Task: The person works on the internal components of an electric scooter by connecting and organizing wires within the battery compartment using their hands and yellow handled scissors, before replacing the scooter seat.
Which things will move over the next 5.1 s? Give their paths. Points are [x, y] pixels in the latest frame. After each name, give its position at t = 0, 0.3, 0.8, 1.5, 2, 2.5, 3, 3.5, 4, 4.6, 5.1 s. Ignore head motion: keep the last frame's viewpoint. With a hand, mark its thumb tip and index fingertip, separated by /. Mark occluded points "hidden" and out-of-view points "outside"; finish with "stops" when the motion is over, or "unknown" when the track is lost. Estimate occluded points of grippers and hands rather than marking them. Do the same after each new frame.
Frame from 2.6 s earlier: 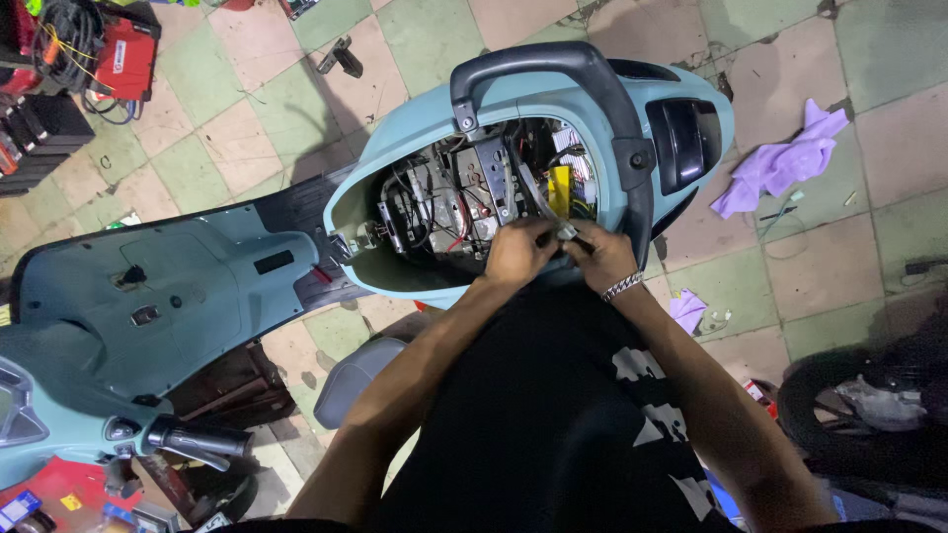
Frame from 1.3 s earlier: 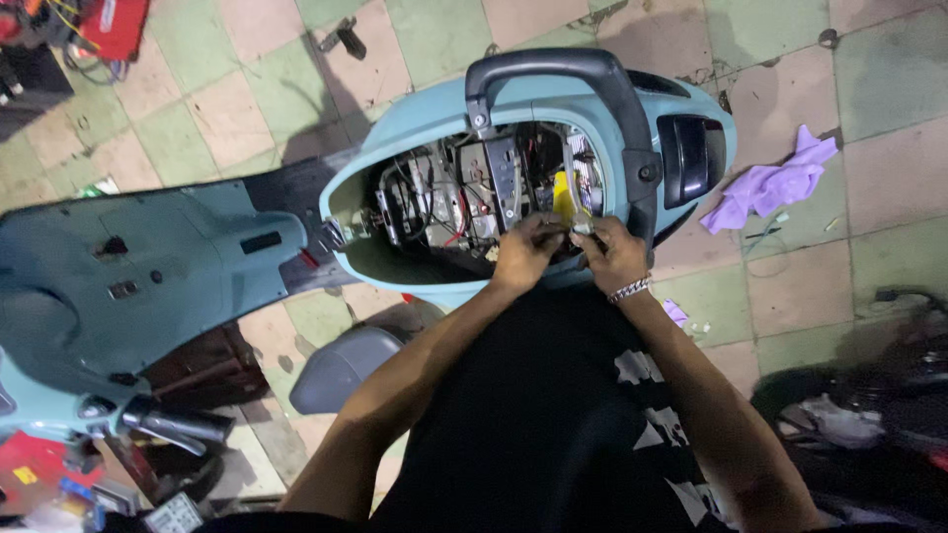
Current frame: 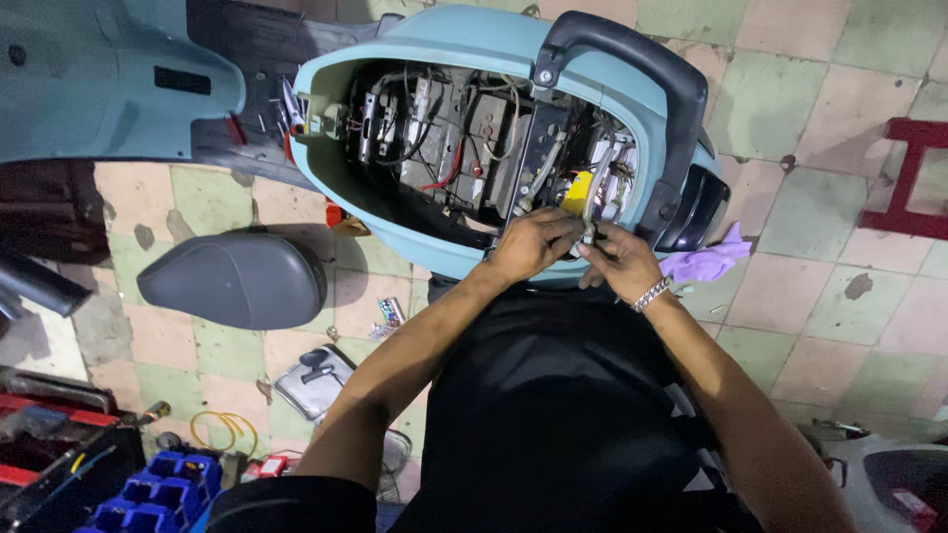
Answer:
left hand: [573, 241]/[581, 227] [575, 241]/[584, 230] [566, 241]/[582, 229] [574, 245]/[575, 223] [577, 242]/[578, 227] [578, 245]/[576, 221] [579, 248]/[573, 229] [569, 254]/[582, 224] [565, 250]/[569, 225] [559, 251]/[558, 239] [556, 254]/[563, 232]

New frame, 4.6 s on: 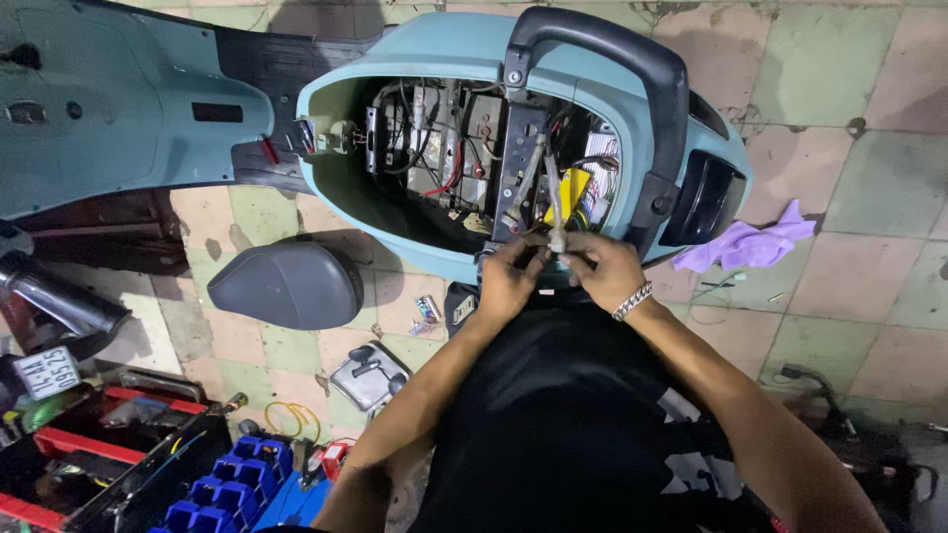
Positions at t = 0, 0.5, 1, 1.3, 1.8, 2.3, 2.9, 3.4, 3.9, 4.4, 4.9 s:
left hand: [546, 256]/[545, 243] [547, 258]/[551, 235] [560, 260]/[554, 236] [554, 259]/[552, 232] [560, 258]/[558, 225] [559, 249]/[558, 230] [559, 256]/[556, 237] [561, 254]/[557, 242] [554, 261]/[554, 238] [561, 252]/[561, 234] [557, 244]/[557, 229]
right hand: [563, 258]/[558, 239] [570, 257]/[571, 230] [572, 257]/[567, 247] [569, 247]/[572, 234] [576, 231]/[571, 224] [578, 248]/[573, 235] [578, 244]/[576, 219] [578, 253]/[586, 219] [577, 252]/[574, 225] [566, 244]/[568, 220] [565, 242]/[564, 213]

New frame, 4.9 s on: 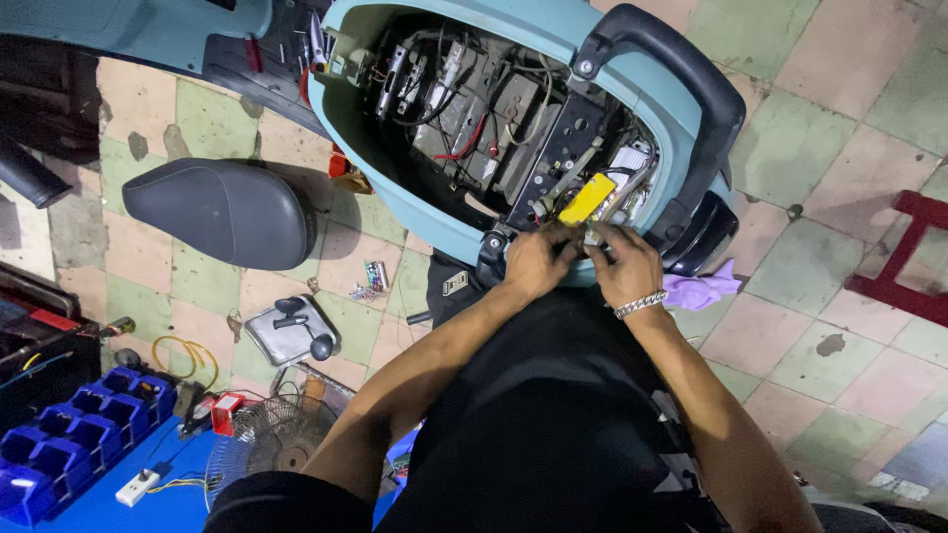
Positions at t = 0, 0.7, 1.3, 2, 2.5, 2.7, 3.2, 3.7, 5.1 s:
left hand: [578, 247]/[580, 232] [582, 252]/[585, 232] [581, 258]/[587, 241] [580, 242]/[584, 222] [592, 263]/[597, 239] [587, 255]/[586, 228] [577, 238]/[586, 225] [580, 231]/[580, 229] [580, 231]/[580, 235]
right hand: [588, 246]/[596, 219] [593, 252]/[598, 224] [599, 255]/[596, 247] [603, 249]/[619, 225] [603, 220]/[602, 229] [601, 217]/[604, 230] [596, 222]/[596, 225] [588, 258]/[596, 246] [597, 254]/[598, 242]

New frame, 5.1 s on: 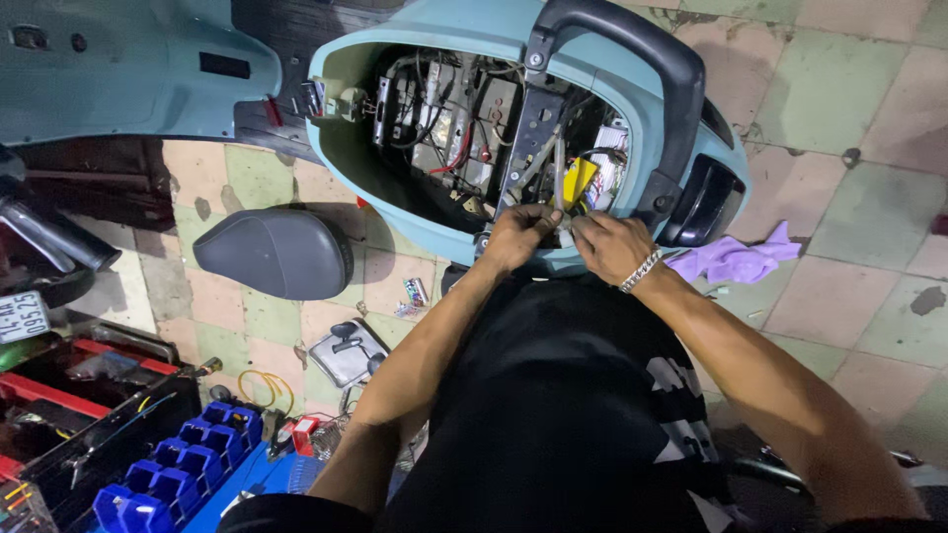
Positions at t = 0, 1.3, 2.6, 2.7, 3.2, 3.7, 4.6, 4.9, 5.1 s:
white connector with gray cable: [564, 230] [572, 216] [560, 222] [559, 222] [495, 184] hidden hidden hidden hidden
left hand: [558, 216]/[561, 221] [558, 205]/[568, 205] [567, 219]/[563, 223] [572, 219]/[566, 218] [473, 209]/[475, 205] [305, 152]/[306, 152] [373, 166]/[368, 176] [372, 165]/[367, 174] [364, 161]/[359, 166]
right hand: [576, 236]/[576, 224] [570, 234]/[577, 226] [573, 249]/[573, 235] [572, 246]/[573, 238] [493, 206]/[506, 177] [281, 157]/[288, 150] [293, 159]/[295, 153] [291, 156]/[295, 151] [282, 158]/[284, 152]

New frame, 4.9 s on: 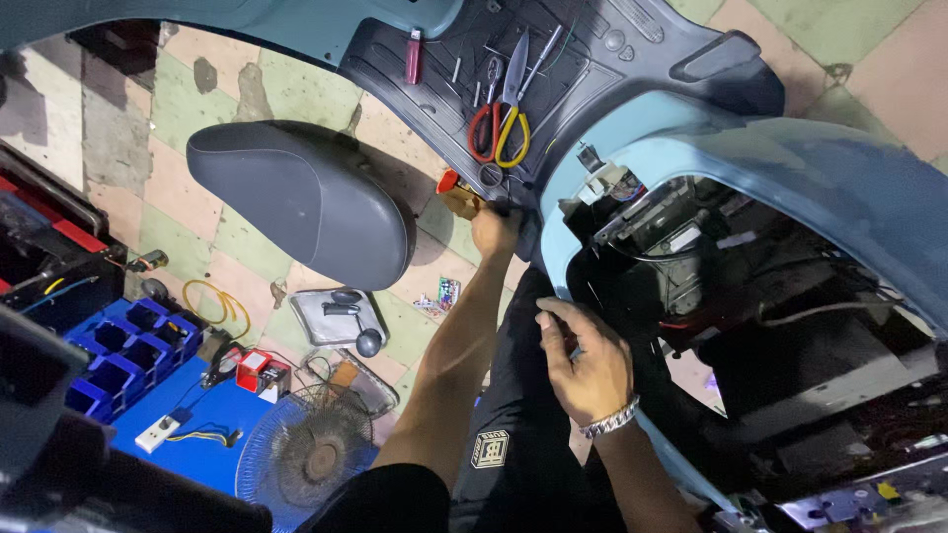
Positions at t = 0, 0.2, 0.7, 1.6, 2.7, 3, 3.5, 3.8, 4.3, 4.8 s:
white connector with gray cable: hidden hidden hidden hidden [821, 520] [806, 505] outside outside outside outside
thin black cable tie: hidden hidden hidden [685, 504] [800, 510] [811, 522] outside outside outside outside
left hand: [521, 211]/[505, 212] [516, 203]/[502, 200] [515, 250]/[515, 252] outside/[668, 527] [790, 523]/[797, 503] [788, 505]/[793, 481] outside/[814, 525] outside outside outside
right hand: [543, 318]/[542, 300] [541, 333]/[542, 316] [583, 332]/[578, 319] [696, 486]/[690, 467] [848, 505]/[844, 479] [829, 510]/[832, 468] outside/[847, 532] outside outside/[848, 532] outside/[845, 529]

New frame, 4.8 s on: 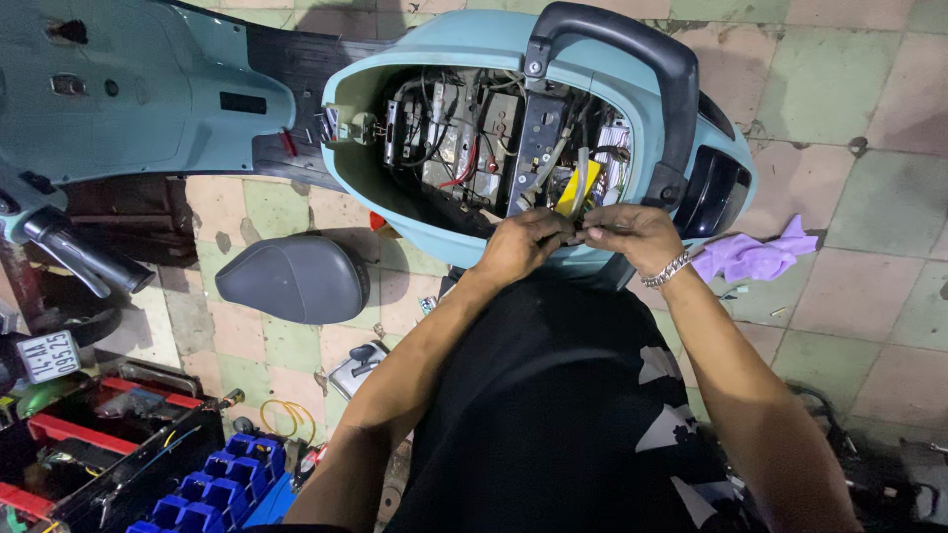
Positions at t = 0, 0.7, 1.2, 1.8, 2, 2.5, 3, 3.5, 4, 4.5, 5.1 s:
thin black cable tie: [578, 232] [579, 236] [593, 235] [543, 223] hidden hidden hidden hidden hidden hidden hidden
left hand: [565, 238]/[568, 227] [568, 241]/[573, 227] [572, 247]/[575, 232] [544, 232]/[546, 223] [545, 232]/[545, 223] [556, 246]/[559, 227] [552, 234]/[553, 220] [554, 223]/[554, 217] [557, 241]/[558, 224] [550, 225]/[549, 219] [557, 225]/[559, 224]
right hand: [594, 235]/[589, 221] [592, 233]/[589, 220] [583, 240]/[589, 222] [584, 228]/[577, 202] [566, 233]/[556, 224] [572, 218]/[568, 218] [575, 219]/[572, 210] [582, 237]/[580, 210] [581, 246]/[573, 226] [580, 235]/[573, 215] [573, 229]/[576, 205]

